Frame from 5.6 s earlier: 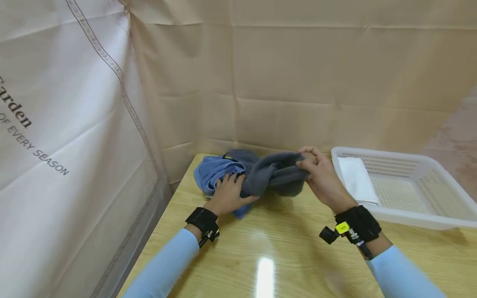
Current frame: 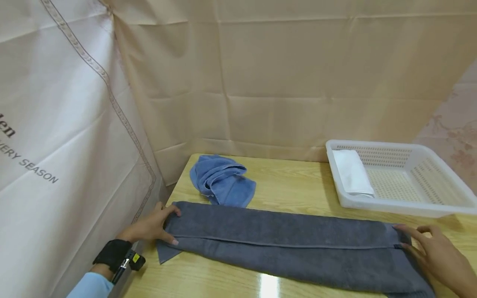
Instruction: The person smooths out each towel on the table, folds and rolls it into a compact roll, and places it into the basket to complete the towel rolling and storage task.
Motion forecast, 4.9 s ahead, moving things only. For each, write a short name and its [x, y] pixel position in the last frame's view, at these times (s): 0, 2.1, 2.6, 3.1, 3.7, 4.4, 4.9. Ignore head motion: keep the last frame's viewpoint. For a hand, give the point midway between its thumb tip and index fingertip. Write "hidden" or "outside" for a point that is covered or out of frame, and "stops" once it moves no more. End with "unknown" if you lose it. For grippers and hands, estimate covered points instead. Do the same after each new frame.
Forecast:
dark gray towel: [291, 247] [293, 253] [297, 254] [292, 260] [313, 256] [294, 262] [290, 246]
left hand: [180, 228] [172, 225] [165, 222] [172, 234] [215, 205] [234, 234] [223, 241]

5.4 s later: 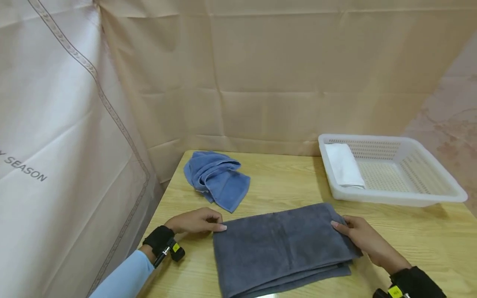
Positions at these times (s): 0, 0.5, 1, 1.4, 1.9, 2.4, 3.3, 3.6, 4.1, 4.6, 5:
dark gray towel: [282, 250] [274, 249] [279, 215] [279, 214] [281, 213] [282, 212] [281, 207] stops
left hand: [219, 230] [223, 230] [259, 252] [256, 266] [259, 254] [261, 246] [262, 234] [261, 230] [262, 239] [263, 231] [261, 227]
right hand: [331, 223] [307, 243] [286, 187] [288, 238] [299, 259] [302, 252] [304, 240] [303, 238] [298, 242] [300, 236] [300, 231]

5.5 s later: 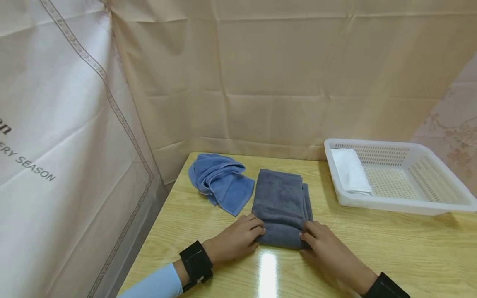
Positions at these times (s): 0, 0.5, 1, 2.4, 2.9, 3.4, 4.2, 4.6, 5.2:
dark gray towel: [282, 211] [281, 213] [280, 210] [279, 213] [279, 213] [279, 220] stops
left hand: [264, 238] [264, 230] [263, 228] [265, 222] [264, 227] [265, 218] [266, 226] [266, 220] [267, 220]
right hand: [299, 245] [301, 234] [300, 235] [299, 229] [297, 230] [300, 226] [296, 233] [298, 224] [296, 226]

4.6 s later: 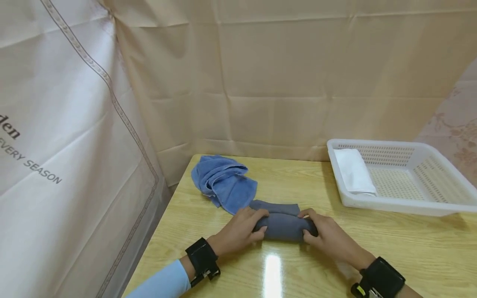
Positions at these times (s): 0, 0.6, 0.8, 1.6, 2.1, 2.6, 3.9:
right hand: [301, 225] [299, 227] [298, 233] [299, 226] [293, 232] [292, 223] unknown

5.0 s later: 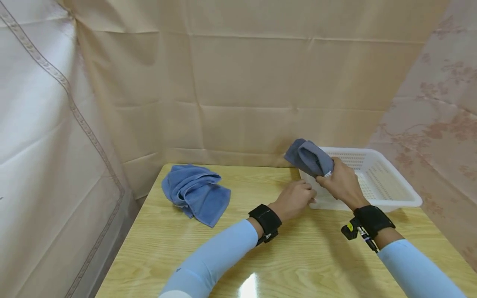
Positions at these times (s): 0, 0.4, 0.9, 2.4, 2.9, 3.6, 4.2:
dark gray towel: [310, 158] [321, 157] [334, 159] [345, 169] [343, 171] [339, 174] [337, 173]
right hand: [326, 170] [333, 170] [345, 172] [359, 177] [356, 180] [351, 181] [345, 181]

